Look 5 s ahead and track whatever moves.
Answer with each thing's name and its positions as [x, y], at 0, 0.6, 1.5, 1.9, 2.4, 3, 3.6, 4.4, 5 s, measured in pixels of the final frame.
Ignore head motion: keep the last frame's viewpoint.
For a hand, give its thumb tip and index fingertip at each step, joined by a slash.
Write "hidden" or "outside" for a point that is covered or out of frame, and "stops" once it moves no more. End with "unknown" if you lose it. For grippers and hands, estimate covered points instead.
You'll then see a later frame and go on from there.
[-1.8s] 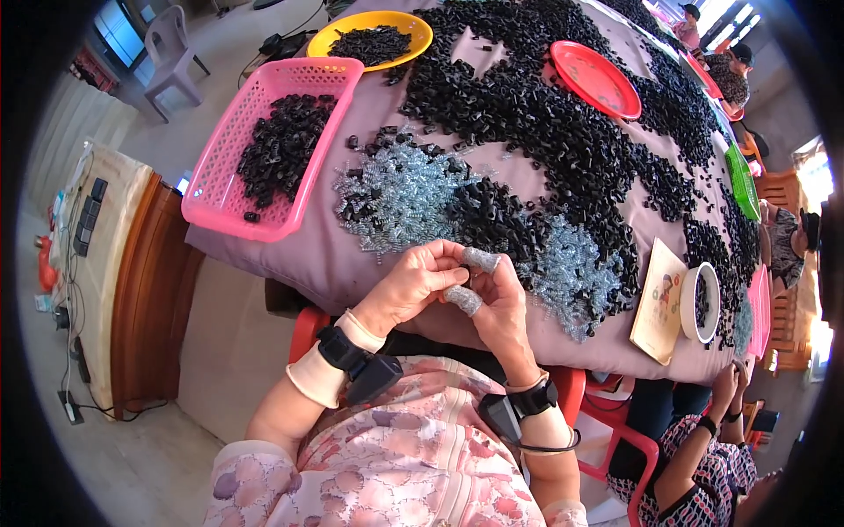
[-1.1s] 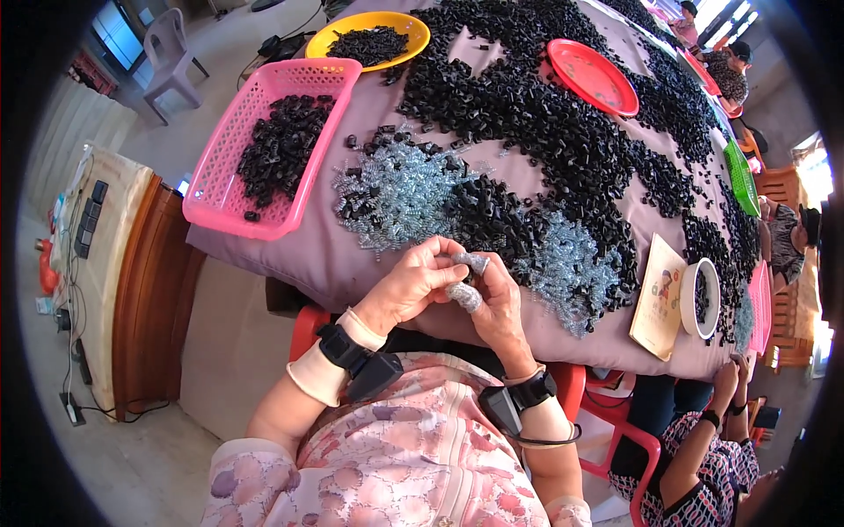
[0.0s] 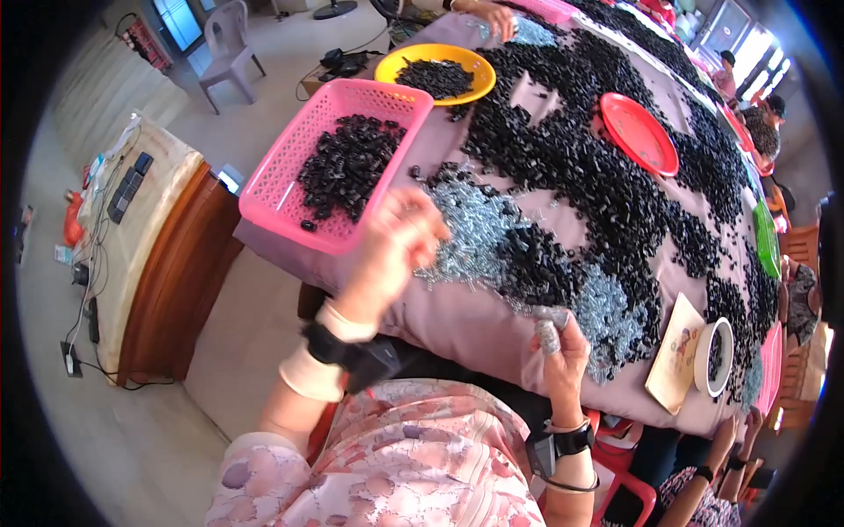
left hand: [429, 206]/[430, 204] [483, 299]/[481, 294] [511, 312]/[508, 304] [516, 328]/[518, 321] [529, 306]/[531, 296] [510, 312]/[517, 298] [510, 321]/[520, 311] [511, 318]/[519, 310] [513, 311]/[522, 305]
right hand: [544, 324]/[538, 313] [537, 331]/[534, 323] [529, 331]/[529, 325] [526, 334]/[530, 322] [536, 333]/[541, 323] [532, 332]/[541, 318] [523, 330]/[530, 308] [531, 330]/[527, 308] [521, 330]/[516, 309]

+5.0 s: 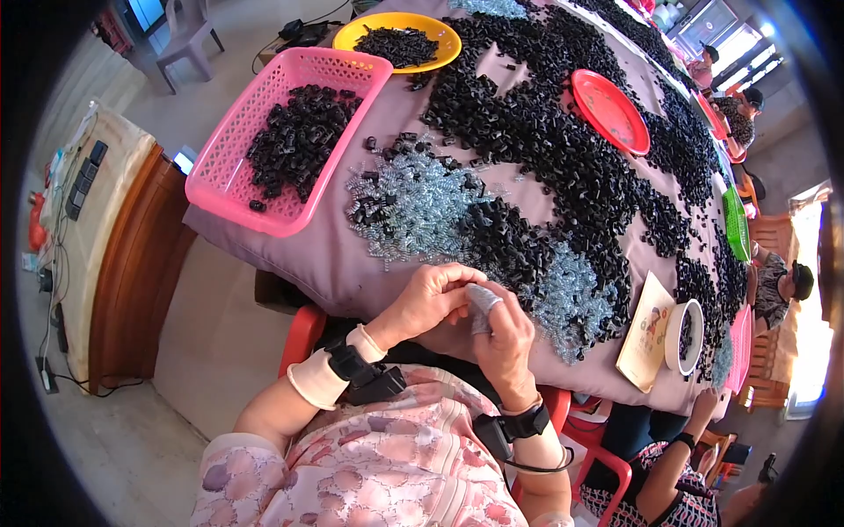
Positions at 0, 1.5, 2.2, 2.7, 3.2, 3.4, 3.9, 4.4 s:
small black plastic socket: [468, 286] [474, 279] [475, 273] [478, 281] [493, 285] [498, 288] [490, 294] [491, 298]
left hand: [477, 292]/[486, 284] [470, 276]/[480, 273] [472, 270]/[472, 271] [475, 277]/[477, 274] [492, 284]/[493, 277] [493, 287]/[495, 280] [487, 290]/[488, 278] [489, 291]/[485, 283]
right hand: [486, 311]/[480, 290] [494, 290]/[493, 272] [479, 293]/[489, 274] [476, 299]/[489, 280] [484, 302]/[500, 282] [487, 306]/[502, 286] [475, 310]/[498, 284] [475, 314]/[490, 285]

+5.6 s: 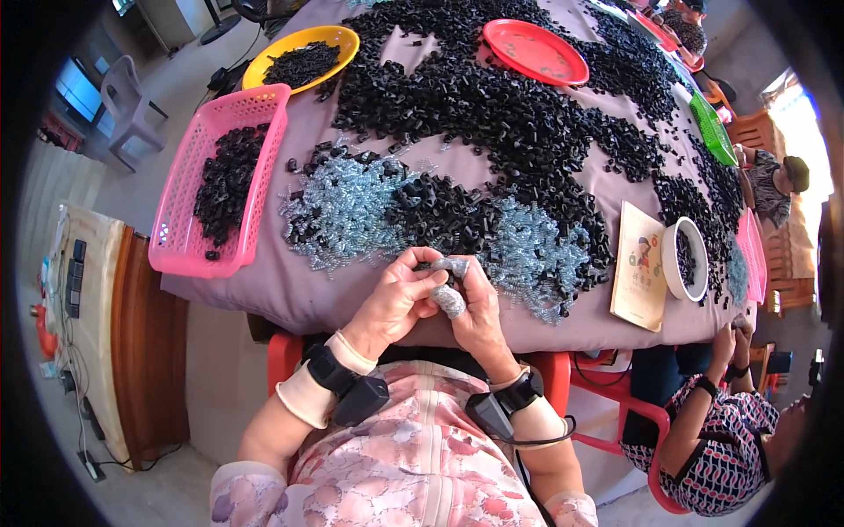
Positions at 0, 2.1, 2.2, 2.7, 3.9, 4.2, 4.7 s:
right hand: [437, 288]/[442, 266] [436, 294]/[445, 266] [437, 294]/[447, 266] [438, 299]/[449, 271] [435, 296]/[447, 265] [429, 300]/[443, 266] [441, 294]/[469, 265]

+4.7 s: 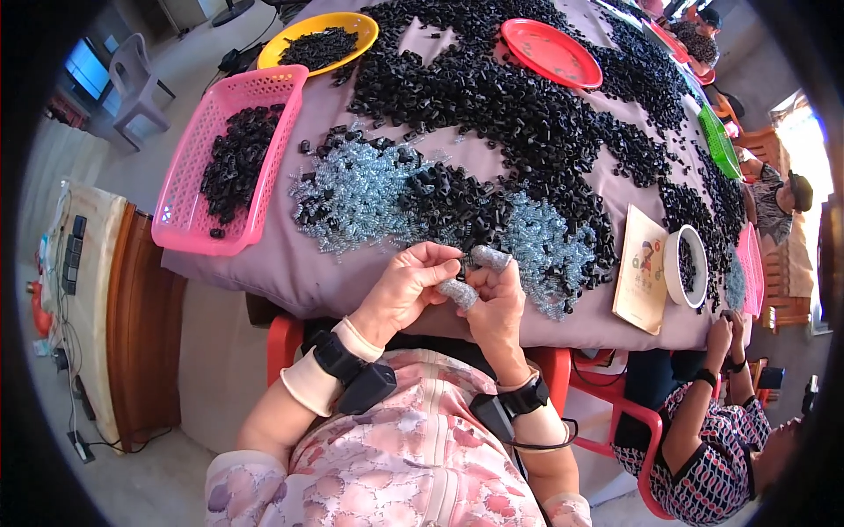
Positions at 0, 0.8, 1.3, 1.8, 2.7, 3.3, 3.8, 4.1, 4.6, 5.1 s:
right hand: [449, 284]/[478, 257] [437, 293]/[460, 260] [441, 289]/[454, 258] [444, 284]/[454, 257] [441, 282]/[452, 249] [444, 274]/[449, 254] [444, 271]/[449, 253] [449, 274]/[457, 249] stops

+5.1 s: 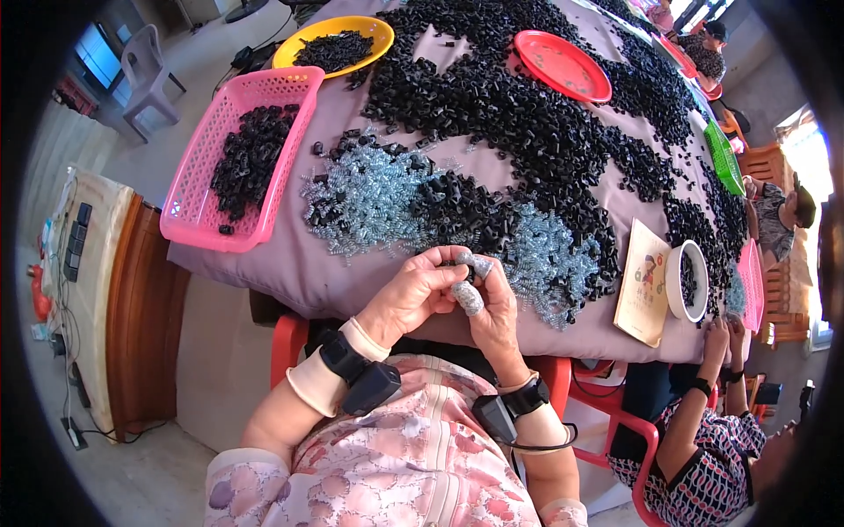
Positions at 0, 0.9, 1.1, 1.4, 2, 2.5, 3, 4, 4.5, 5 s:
left hand: [459, 269]/[466, 255] [455, 266]/[462, 251] [455, 262]/[465, 244] [426, 251]/[433, 244] [373, 219]/[374, 213] [425, 268]/[423, 262] [434, 282]/[435, 275] [475, 253]/[476, 245] [477, 258]/[482, 251] [477, 266]/[491, 250]
right hand: [455, 286]/[464, 260] [455, 274]/[456, 263] [469, 274]/[472, 247] [469, 274]/[467, 259] [475, 275]/[470, 257] [478, 286]/[473, 266] [449, 292]/[451, 278] [498, 281]/[501, 262] [491, 273]/[497, 256] [489, 272]/[499, 250]

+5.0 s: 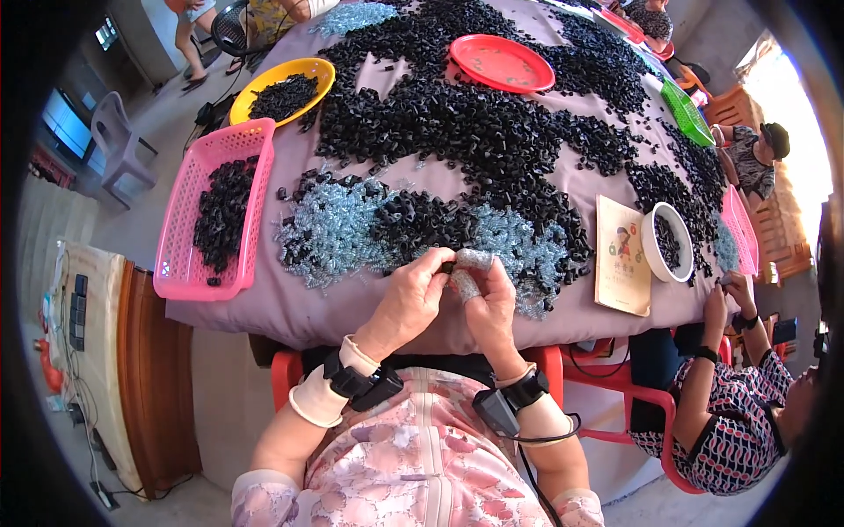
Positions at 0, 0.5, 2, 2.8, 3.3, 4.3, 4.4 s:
small black plastic socket: [447, 266] [426, 261] [407, 275] [367, 272] [370, 270] [415, 273] [416, 272]
left hand: [443, 274]/[453, 257] [418, 260]/[427, 254] [396, 272]/[410, 269] [355, 267]/[368, 264] [356, 267]/[369, 264] [403, 269]/[416, 267] [404, 267]/[418, 266]
right hand: [458, 278]/[462, 255] [456, 296]/[452, 257] [427, 282]/[417, 259] [420, 290]/[399, 273] [400, 289]/[393, 283] [424, 288]/[427, 256] [431, 287]/[437, 253]

